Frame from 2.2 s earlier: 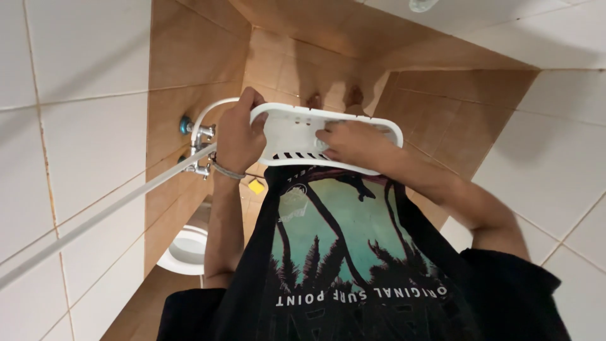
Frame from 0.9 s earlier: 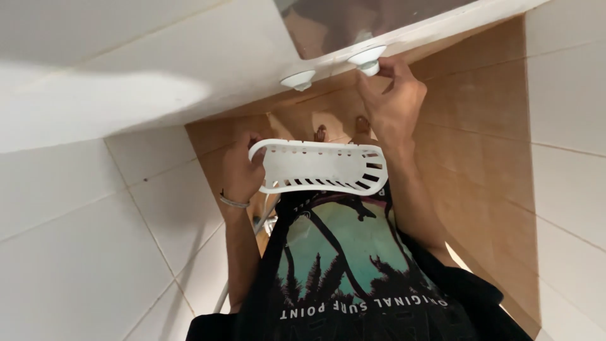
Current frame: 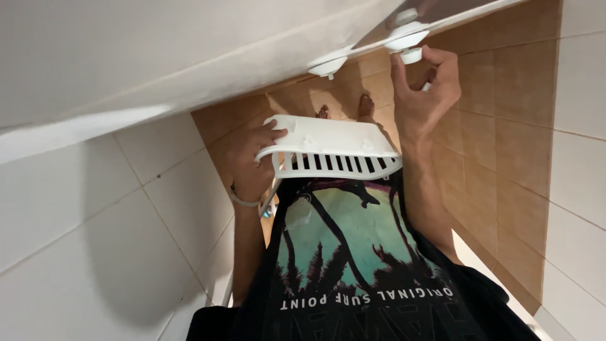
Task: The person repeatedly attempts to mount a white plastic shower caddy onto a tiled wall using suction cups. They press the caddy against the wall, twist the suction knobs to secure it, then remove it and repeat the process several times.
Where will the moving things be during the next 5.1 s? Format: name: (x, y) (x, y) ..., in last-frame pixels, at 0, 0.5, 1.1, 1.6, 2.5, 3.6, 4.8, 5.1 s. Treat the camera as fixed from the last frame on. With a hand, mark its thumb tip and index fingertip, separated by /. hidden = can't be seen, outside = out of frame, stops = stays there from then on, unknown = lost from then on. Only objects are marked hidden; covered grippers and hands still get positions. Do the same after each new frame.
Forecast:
small white screw knob: (411, 56) (403, 55) (408, 59) (412, 53) (404, 54) (439, 49) stops
small white screw knob: (426, 87) (416, 86) (419, 89) (421, 84) (414, 80) (456, 70) (346, 78) (346, 70)
right hand: (394, 55)/(420, 50) (390, 56)/(413, 56) (389, 60)/(417, 56) (395, 50)/(412, 50) (411, 45)/(405, 48) (455, 31)/(478, 27) (332, 81)/(356, 61) (333, 71)/(356, 62)

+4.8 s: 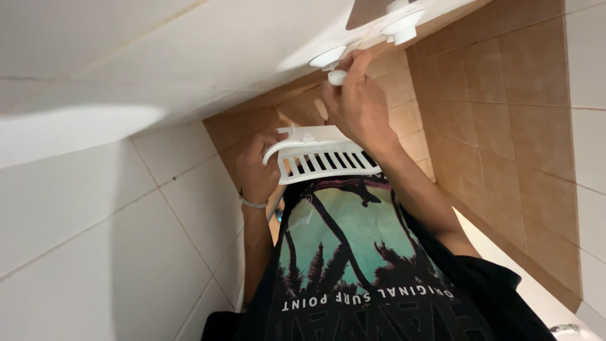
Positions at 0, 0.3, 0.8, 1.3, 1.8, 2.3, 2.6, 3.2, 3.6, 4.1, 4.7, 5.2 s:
white plastic shower caddy: (327, 153) (326, 154) (328, 153) (329, 153) (330, 154) (331, 155) (331, 155) (330, 154) (331, 156) (331, 154) (345, 139) (345, 139)
small white screw knob: (337, 78) (337, 70) (333, 76) (334, 74) (334, 70) (334, 73) (329, 71) (329, 71) (321, 66) (315, 66) (313, 74) (317, 74)
left hand: (276, 147)/(277, 142) (277, 148)/(277, 143) (276, 148)/(277, 144) (278, 148)/(277, 144) (278, 147)/(277, 144) (278, 148)/(278, 145) (279, 148)/(278, 145) (279, 149)/(278, 146) (280, 146)/(278, 144) (282, 146)/(282, 143) (299, 124)/(305, 78) (300, 124)/(306, 81)
right hand: (326, 83)/(347, 61) (326, 74)/(347, 62) (323, 82)/(343, 69) (323, 77)/(343, 69) (335, 70)/(339, 69) (335, 69)/(340, 67) (352, 66)/(348, 69) (371, 56)/(380, 56) (333, 53)/(321, 83) (305, 77)/(322, 68) (318, 71)/(322, 77) (305, 75)/(320, 70)

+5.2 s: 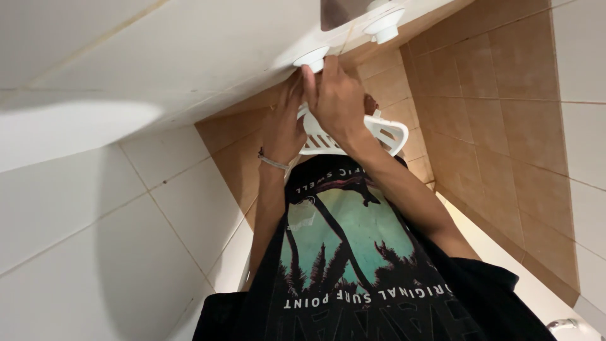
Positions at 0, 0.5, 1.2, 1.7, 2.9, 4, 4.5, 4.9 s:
white plastic shower caddy: (345, 134) (341, 134) (342, 110) (330, 98) (329, 95) (338, 92) (340, 93) (343, 90)
small white screw knob: (315, 66) (307, 67) (291, 79) stops
left hand: (299, 119)/(304, 75) (290, 119)/(296, 76) (284, 111)/(276, 111) (262, 112)/(255, 113) (265, 107)/(257, 105) (267, 107)/(264, 102) stops
right hand: (304, 68)/(319, 63) (299, 73)/(312, 68) (412, 98)/(419, 73) (401, 77)/(398, 67) (385, 55)/(393, 52) (396, 58)/(410, 55) (396, 57)/(411, 55) (404, 54)/(418, 47)

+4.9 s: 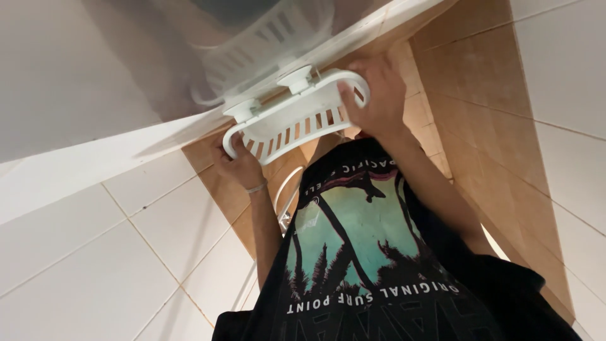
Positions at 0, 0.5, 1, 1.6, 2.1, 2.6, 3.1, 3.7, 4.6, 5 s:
white plastic shower caddy: (295, 116) (294, 120) (287, 123) (281, 118) (288, 115) (291, 116) (289, 120) (279, 128) (286, 127) (291, 136)
left hand: (236, 135)/(232, 133) (236, 139)/(233, 136) (232, 136)/(228, 133) (235, 137)/(229, 132) (230, 136)/(224, 137) (234, 130)/(228, 128) (235, 136)/(230, 135) (231, 143)/(228, 141) (229, 148)/(223, 150) (242, 142)/(238, 145)
right hand: (337, 82)/(352, 72) (296, 82)/(300, 88) (291, 86)/(297, 88) (311, 78)/(318, 78) (336, 81)/(333, 71) (341, 78)/(345, 78) (340, 82)/(345, 79) (322, 91)/(324, 85) (323, 107)/(333, 89) (322, 91)/(319, 100)

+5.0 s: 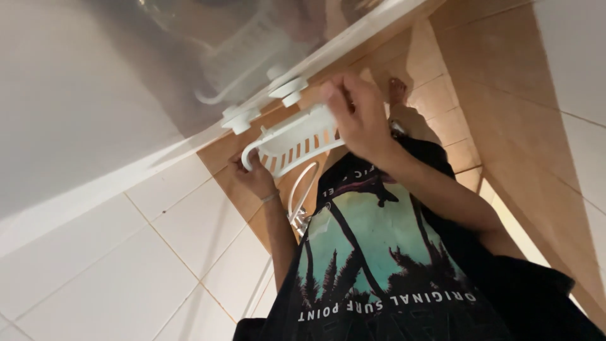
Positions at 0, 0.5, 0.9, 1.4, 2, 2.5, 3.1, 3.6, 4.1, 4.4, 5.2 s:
white plastic shower caddy: (299, 137) (307, 134) (305, 129) (311, 120) (301, 124) (308, 129) (313, 130) (312, 132) (315, 131) (315, 133) (312, 108)
small white screw knob: (292, 98) (308, 81) (317, 73) (346, 53) (355, 90) (277, 132) (278, 126) (278, 121) (284, 126) (290, 130) (302, 135)
small white screw knob: (241, 126) (241, 126) (241, 126) (241, 126) (241, 126) (247, 111) (245, 109) (249, 105) (250, 106) (252, 108) (259, 116)
left hand: (252, 149)/(248, 152) (255, 144)/(248, 147) (253, 143)/(248, 146) (252, 142)/(246, 146) (254, 145)/(247, 147) (257, 147)/(252, 148) (259, 144)/(254, 146) (260, 145)/(256, 147) (262, 144)/(258, 147) (262, 144)/(257, 147) (258, 133)/(254, 136)
right hand: (317, 94)/(317, 102) (303, 83)/(316, 76) (321, 73)/(335, 65) (342, 56)/(343, 41) (345, 78)/(346, 80) (265, 96)/(253, 121) (249, 112)/(251, 112) (265, 86)/(262, 103) (261, 93)/(264, 107) (267, 98)/(270, 111) (285, 91)/(282, 105)

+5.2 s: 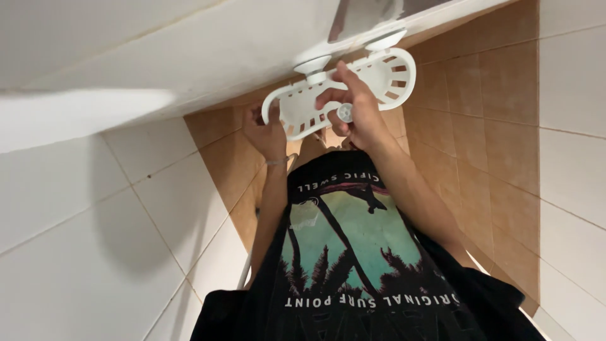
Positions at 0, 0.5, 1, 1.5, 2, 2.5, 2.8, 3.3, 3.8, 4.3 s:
white plastic shower caddy: (339, 94) (342, 94) (343, 94) (337, 103) (334, 110) (326, 110) (324, 104) (344, 114) (357, 125) (373, 131)
small white screw knob: (346, 113) (335, 116) (336, 114) (345, 94) (343, 99) (342, 104) hidden hidden hidden (387, 203)
white suction cup cover with hook: (312, 65) (312, 65) (312, 65) (312, 65) (314, 61) (331, 88) (344, 128) (357, 180) (374, 159) (384, 174)
left hand: (275, 101)/(269, 104) (277, 97)/(270, 99) (278, 97)/(271, 99) (280, 100)/(274, 101) (285, 104)/(279, 104) (286, 118)/(282, 118) (311, 149)/(305, 153) (339, 171)/(345, 163) (335, 176)/(333, 178) (342, 184)/(336, 190)
right hand: (344, 62)/(325, 78) (324, 72)/(304, 89) (333, 74)/(306, 88) (318, 91)/(338, 69) (298, 75)/(329, 61) (317, 93)/(326, 90) (331, 129)/(343, 119) (345, 186)/(358, 163) (375, 156)/(364, 166) (383, 170)/(375, 197)

